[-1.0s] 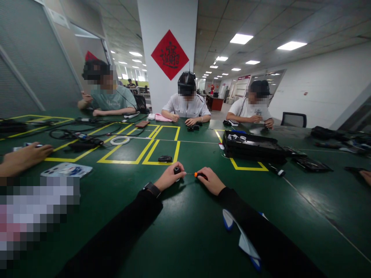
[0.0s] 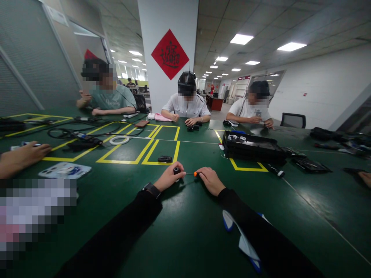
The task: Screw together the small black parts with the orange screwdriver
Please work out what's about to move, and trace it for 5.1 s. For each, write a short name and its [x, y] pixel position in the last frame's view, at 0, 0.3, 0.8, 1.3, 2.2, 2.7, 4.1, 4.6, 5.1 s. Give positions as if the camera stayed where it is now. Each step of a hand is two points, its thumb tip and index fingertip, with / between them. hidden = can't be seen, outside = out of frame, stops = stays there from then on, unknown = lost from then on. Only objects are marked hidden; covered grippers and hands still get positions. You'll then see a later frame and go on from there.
right hand: [201, 173]/[196, 173] [200, 176]/[197, 173] [199, 176]/[197, 174] [199, 176]/[196, 173] [199, 177]/[196, 174] [199, 176]/[197, 176] [200, 181]/[198, 178] [200, 182]/[199, 178] [200, 179]/[198, 176]

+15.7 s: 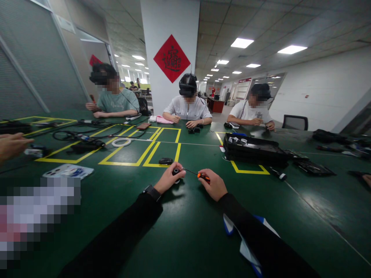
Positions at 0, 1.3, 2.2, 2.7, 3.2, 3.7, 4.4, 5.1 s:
small black part with white band: [176, 174] [177, 177] [256, 170] [275, 179] [274, 180] [273, 174] stops
left hand: [185, 172]/[183, 170] [175, 175]/[176, 177] [179, 176]/[179, 177] [179, 176]/[178, 176] [179, 176]/[178, 176] [179, 176]/[178, 177] [180, 175]/[179, 177] [194, 178]/[194, 180]
right hand: [202, 179]/[199, 174] [193, 173]/[196, 168] [251, 173]/[254, 168] [275, 181]/[277, 174] [277, 183]/[273, 174] [273, 176]/[272, 171] [251, 165]/[245, 163] [195, 182]/[195, 181]

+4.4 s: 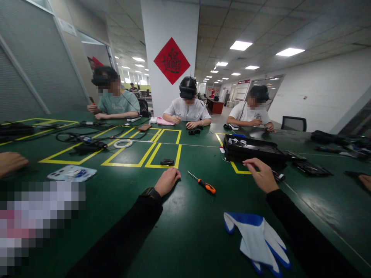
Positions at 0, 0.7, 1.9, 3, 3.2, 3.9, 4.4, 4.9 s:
small black part: [168, 162] [168, 162] [168, 162] [168, 162] [168, 162] [168, 162] [168, 162] [178, 168]
left hand: [181, 176]/[180, 177] [195, 178]/[195, 180] [195, 180]/[195, 180] [191, 183]/[186, 172] [190, 183]/[186, 172] [189, 181]/[186, 172] [170, 166]/[165, 157] [177, 170]/[175, 166]
right hand: [250, 165]/[244, 164] [196, 182]/[196, 182] [209, 175]/[207, 176] [279, 177]/[279, 176] [285, 177]/[283, 174] [279, 176]/[279, 175] [269, 165]/[267, 167] [204, 181]/[206, 181]

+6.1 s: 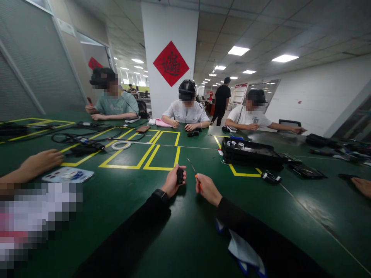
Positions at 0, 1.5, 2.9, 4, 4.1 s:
left hand: [180, 165]/[186, 168] [186, 169]/[186, 174] [184, 166]/[185, 164] [177, 167]/[183, 169] [177, 167]/[183, 172]
right hand: [199, 175]/[195, 185] [203, 183]/[206, 182] [202, 183]/[204, 182] [201, 186]/[200, 180] [198, 188]/[197, 181]

